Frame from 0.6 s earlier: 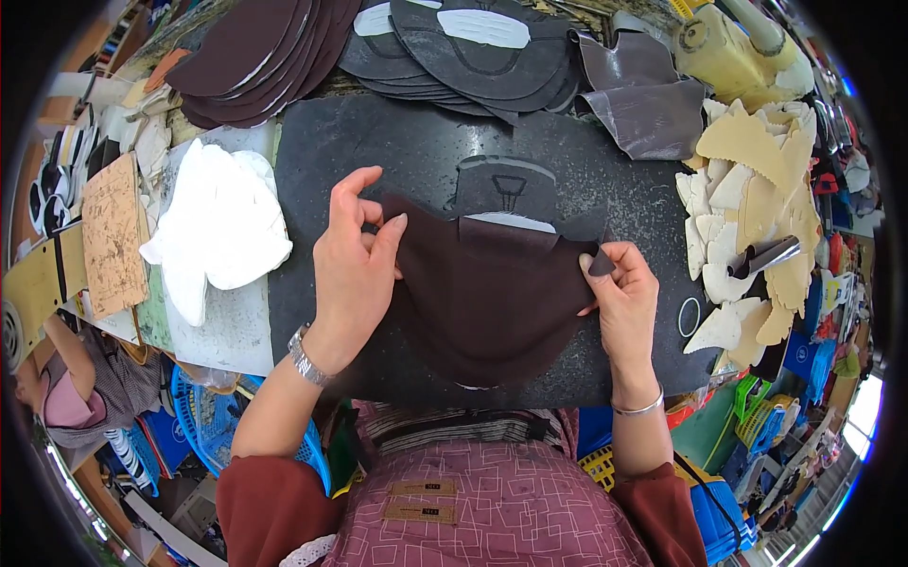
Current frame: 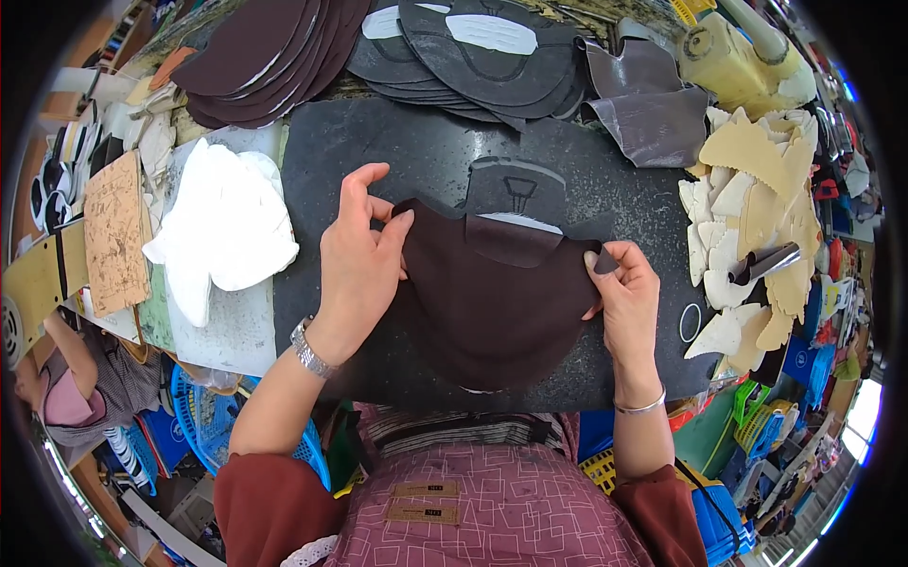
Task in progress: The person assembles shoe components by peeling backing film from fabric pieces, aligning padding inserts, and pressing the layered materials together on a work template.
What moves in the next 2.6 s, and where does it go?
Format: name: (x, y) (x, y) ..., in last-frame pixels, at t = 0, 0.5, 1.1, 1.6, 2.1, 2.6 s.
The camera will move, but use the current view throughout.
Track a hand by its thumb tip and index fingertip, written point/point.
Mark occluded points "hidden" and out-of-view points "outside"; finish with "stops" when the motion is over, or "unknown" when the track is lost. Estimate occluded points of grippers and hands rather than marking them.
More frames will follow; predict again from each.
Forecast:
maroon fabric lining piece: (497, 298) (503, 325) (497, 299) (487, 283) (506, 268) (522, 260)
left hand: (403, 220)/(380, 173) (380, 317)/(350, 270) (408, 216)/(389, 175) (514, 328)/(541, 301) (472, 280)/(497, 181) (206, 232)/(204, 218)
right hand: (589, 254)/(589, 260) (616, 326)/(629, 322) (593, 253)/(593, 259) (586, 245)/(585, 251) (585, 256)/(611, 207) (532, 59)/(531, 63)

